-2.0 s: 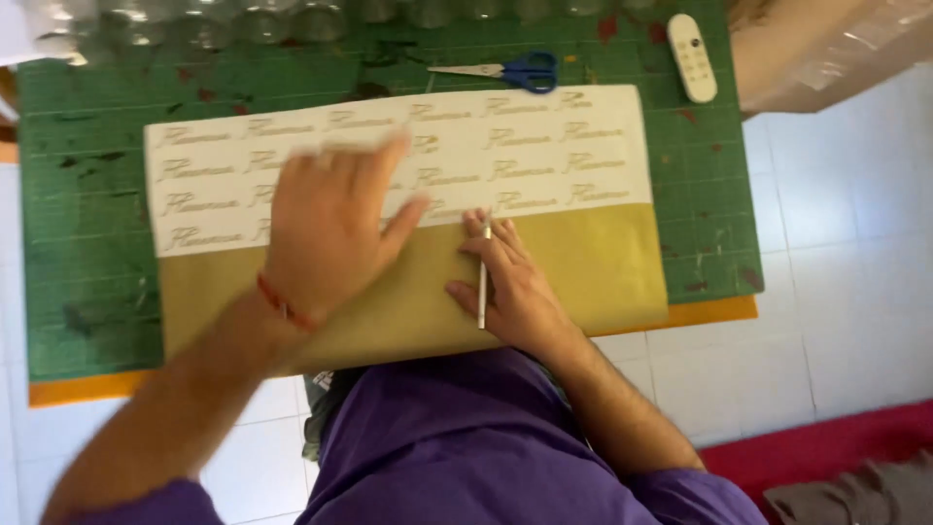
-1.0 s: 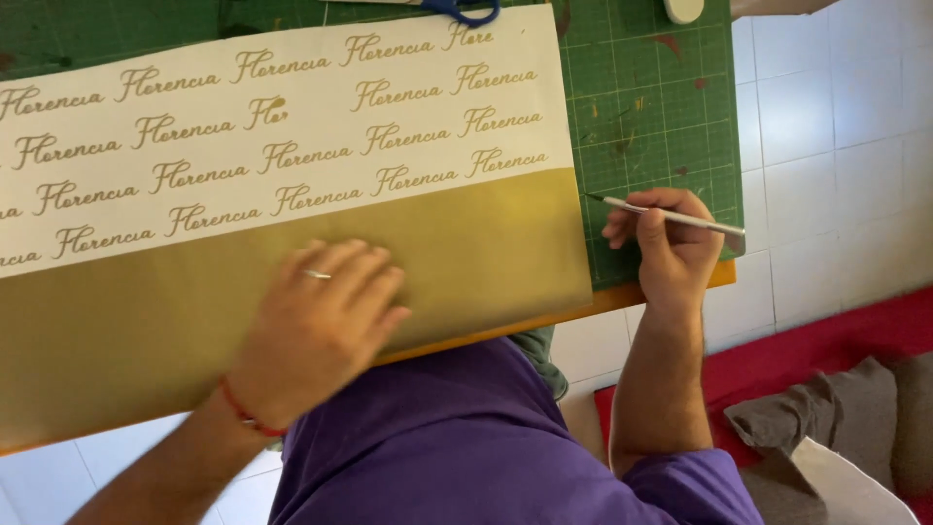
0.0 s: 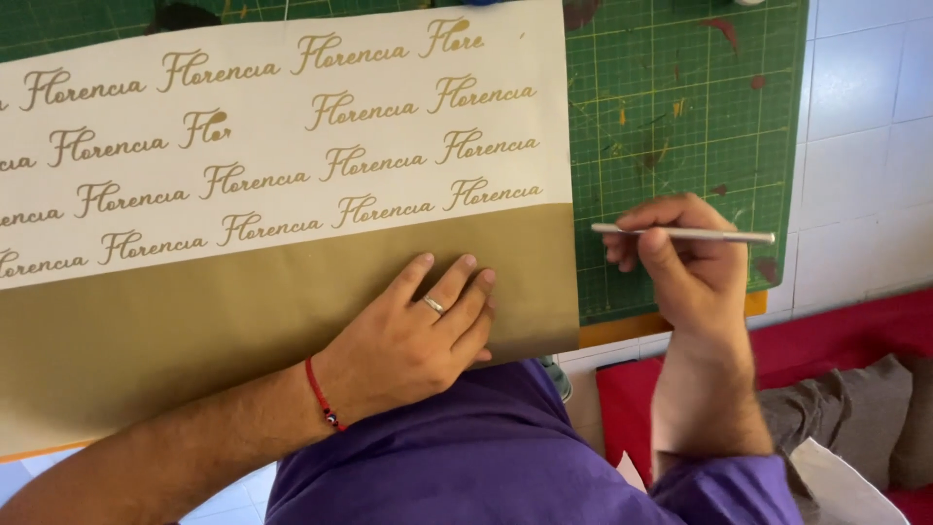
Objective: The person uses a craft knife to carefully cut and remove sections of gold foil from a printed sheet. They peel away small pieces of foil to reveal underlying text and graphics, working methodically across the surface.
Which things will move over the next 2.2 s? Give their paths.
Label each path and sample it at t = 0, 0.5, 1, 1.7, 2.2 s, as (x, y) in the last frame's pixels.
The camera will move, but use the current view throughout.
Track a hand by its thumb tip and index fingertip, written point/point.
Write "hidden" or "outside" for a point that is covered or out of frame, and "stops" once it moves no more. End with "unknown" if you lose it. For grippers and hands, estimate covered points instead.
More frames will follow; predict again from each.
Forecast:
silver craft knife: (674, 233) (612, 137) (657, 228) (630, 262) (660, 271)
left hand: (496, 343)/(482, 306) (501, 285)/(506, 271) (501, 274)/(506, 273) (503, 283)/(503, 274) (510, 294)/(504, 273)
right hand: (642, 232)/(623, 224) (584, 144)/(608, 134) (626, 232)/(612, 226) (595, 261)/(600, 257) (617, 256)/(628, 257)

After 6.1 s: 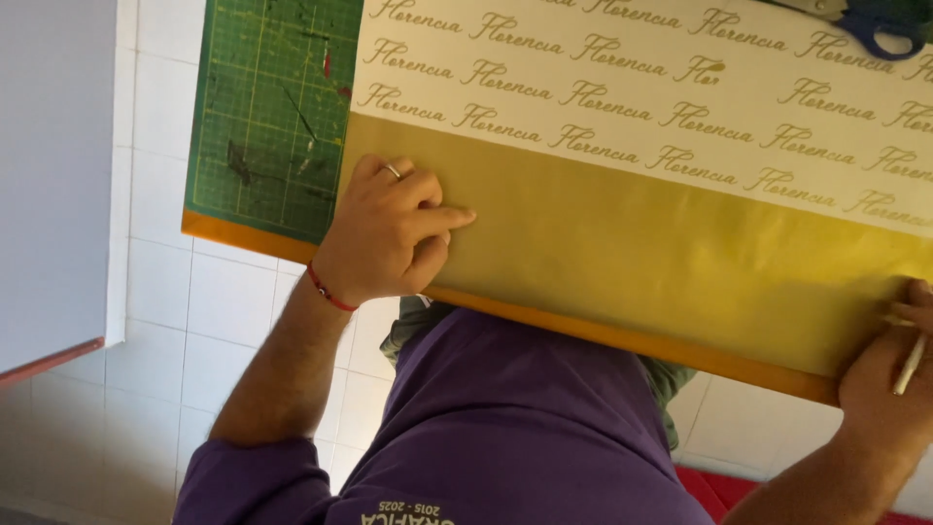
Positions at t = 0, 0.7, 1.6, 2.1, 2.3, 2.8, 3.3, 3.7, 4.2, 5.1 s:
silver craft knife: (918, 347) (931, 328) (931, 322) outside (932, 322) (930, 323) outside (931, 321) outside outside
white and gold foil lettered sheet: (636, 178) (634, 168) (648, 164) (648, 162) (646, 161) (659, 158) (674, 164) (677, 164) (674, 161) (595, 142)
left hand: (438, 224)/(474, 220) (504, 218)/(551, 211) (599, 182)/(630, 179) (590, 265)/(592, 282) (658, 254)/(669, 246) (688, 283)/(689, 263) (758, 291)/(768, 217) (782, 354)/(773, 303) (829, 303)/(842, 237) (715, 306)/(784, 207)
right hand: (912, 335)/(904, 298) (919, 333)/(902, 308) (919, 321)/(901, 301) (926, 322)/(907, 301) (923, 324)/(905, 302) (918, 321)/(906, 302) (922, 322)/(907, 302) (918, 316)/(901, 303) (907, 318)/(912, 301) outside

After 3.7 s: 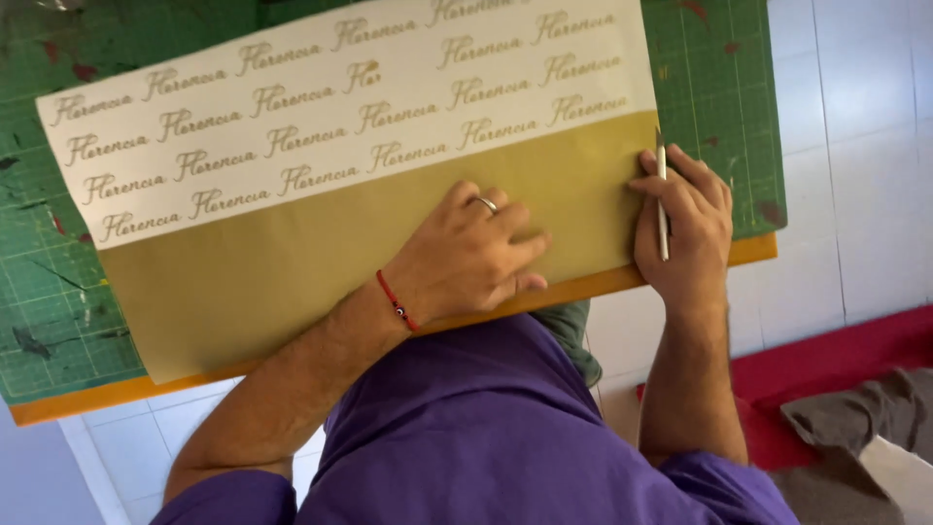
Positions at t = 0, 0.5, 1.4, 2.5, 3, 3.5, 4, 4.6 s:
silver craft knife: (662, 194) (667, 191) (762, 194) (680, 127) (679, 114) (673, 126) (662, 122) (659, 135)
white and gold foil lettered sheet: (373, 178) (371, 176) (311, 192) (300, 181) stops
left hand: (552, 285)/(534, 243) (581, 219)/(563, 160) (506, 264)/(508, 158) (523, 219)/(528, 99) (529, 210)/(524, 88) (532, 209)/(520, 85) (533, 196)/(526, 108) (560, 172)/(568, 98)
right hand: (654, 193)/(632, 190) (652, 197)/(640, 185) (740, 191)/(729, 179) (639, 139)/(641, 129) (643, 121)/(646, 116) (638, 131)/(637, 134) (621, 123)/(633, 109) (617, 135)/(634, 128)

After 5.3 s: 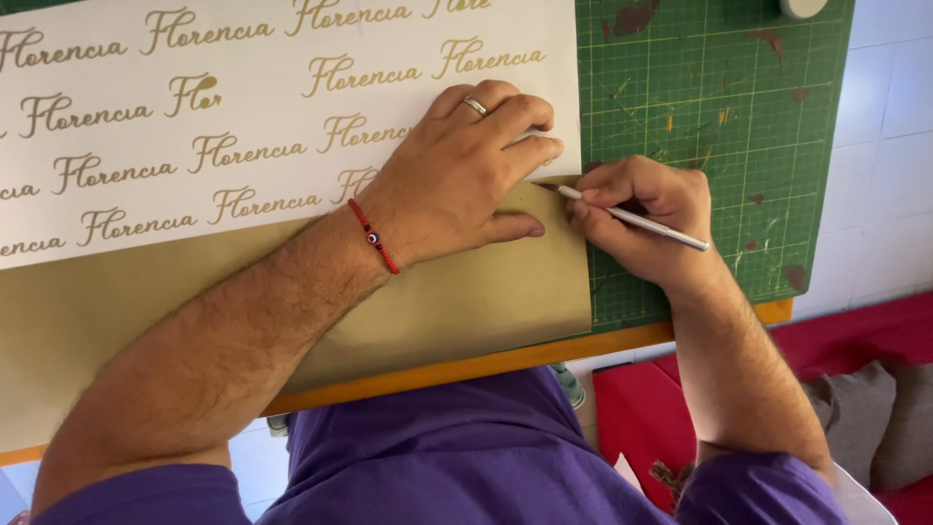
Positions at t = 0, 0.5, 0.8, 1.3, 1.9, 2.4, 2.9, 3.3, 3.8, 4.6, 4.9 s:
silver craft knife: (624, 214) (626, 216) (628, 217) (624, 264) (600, 252) (606, 258) (602, 256) (597, 258) (604, 266) (611, 224) (609, 245)
small gold foil scrap: hidden hidden hidden hidden hidden hidden hidden hidden (568, 193) (573, 212) (570, 223)
left hand: (531, 234)/(546, 151) (530, 233)/(546, 156) (518, 192)/(521, 185) (526, 178)/(522, 192) (525, 180)/(527, 194) (527, 180)/(526, 192) (526, 183)/(526, 193) (530, 188)/(527, 195) (533, 184)/(530, 192) (538, 211)/(534, 223) (532, 218)/(533, 232)
right hand: (572, 209)/(597, 207) (579, 210)/(606, 214) (578, 210)/(606, 215) (586, 248)/(610, 252) (580, 230)/(598, 247) (585, 236)/(604, 254) (583, 233)/(600, 251) (580, 235)/(595, 252) (587, 241)/(602, 261) (590, 210)/(591, 219) (585, 221)/(592, 238)

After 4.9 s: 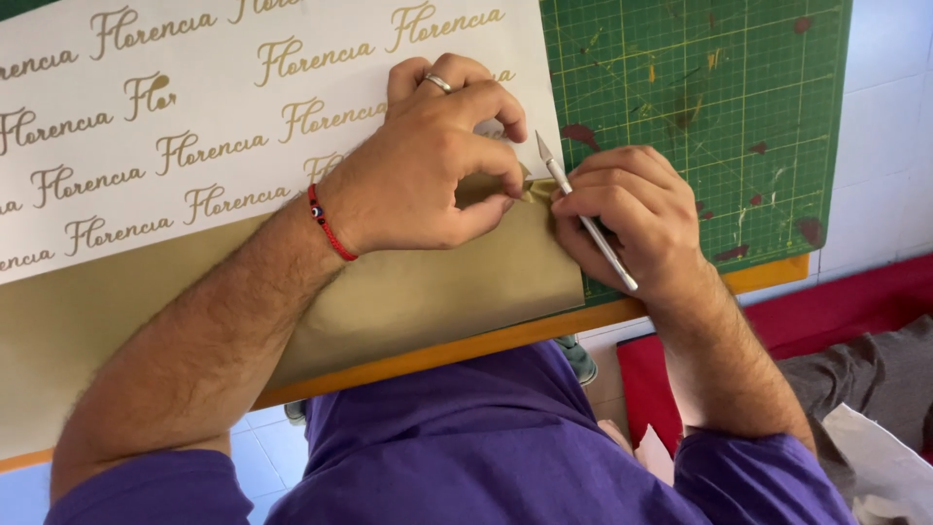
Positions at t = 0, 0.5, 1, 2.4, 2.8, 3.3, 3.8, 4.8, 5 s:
silver craft knife: (585, 213) (584, 212) (597, 213) (699, 91) (728, 78) (634, 255) (599, 239) (584, 239) (582, 235)
white and gold foil lettered sheet: (163, 244) (163, 244) (163, 244) (163, 244) (163, 244) (183, 263) (198, 272) stops
small gold foil scrap: (544, 194) (537, 192) (542, 207) (630, 108) (639, 74) stops
left hand: (504, 191)/(504, 206) (512, 213)/(526, 163) (509, 209)/(510, 177) (505, 245)/(535, 99) (503, 253)/(543, 80) (493, 266)/(520, 112) (516, 261)/(520, 136) (481, 167)/(500, 172) (479, 167)/(499, 172)
right hand: (558, 190)/(565, 207) (560, 196)/(564, 209) (580, 197)/(578, 209) (631, 100)/(678, 84) (652, 87)/(707, 66) (596, 239)/(613, 239) (563, 228)/(581, 222) (556, 229)/(570, 233) (553, 226)/(567, 234)

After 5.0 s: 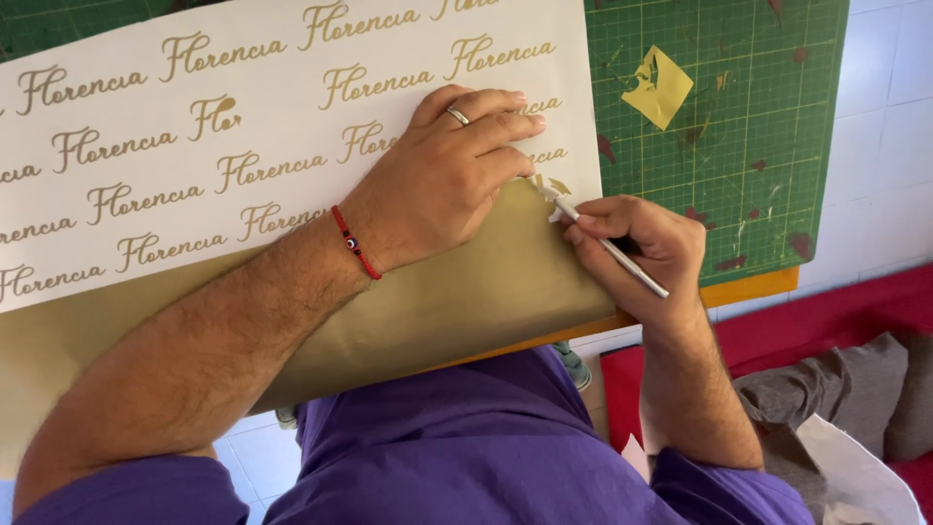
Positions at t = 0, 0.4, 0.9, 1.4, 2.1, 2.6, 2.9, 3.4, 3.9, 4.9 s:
silver craft knife: (601, 238) (612, 244) (617, 272) (610, 274) (599, 284) (605, 288) (629, 277) (647, 270) (649, 258) (636, 261)
left hand: (506, 168)/(523, 174) (529, 172)/(515, 187) (530, 167)/(515, 186) (529, 167)/(519, 186) (507, 170)/(517, 188) (510, 176)/(513, 197) (509, 176)/(510, 197) (501, 175)/(506, 197) (511, 182)/(507, 196) (512, 190)/(506, 196)
right hand: (572, 229)/(586, 236) (579, 234)/(599, 241) (595, 257)/(608, 269) (583, 255)/(598, 271) (571, 263)/(591, 280) (580, 270)/(594, 286) (598, 260)/(622, 272) (609, 250)/(626, 257) (619, 238)/(637, 242) (610, 269)/(588, 242)

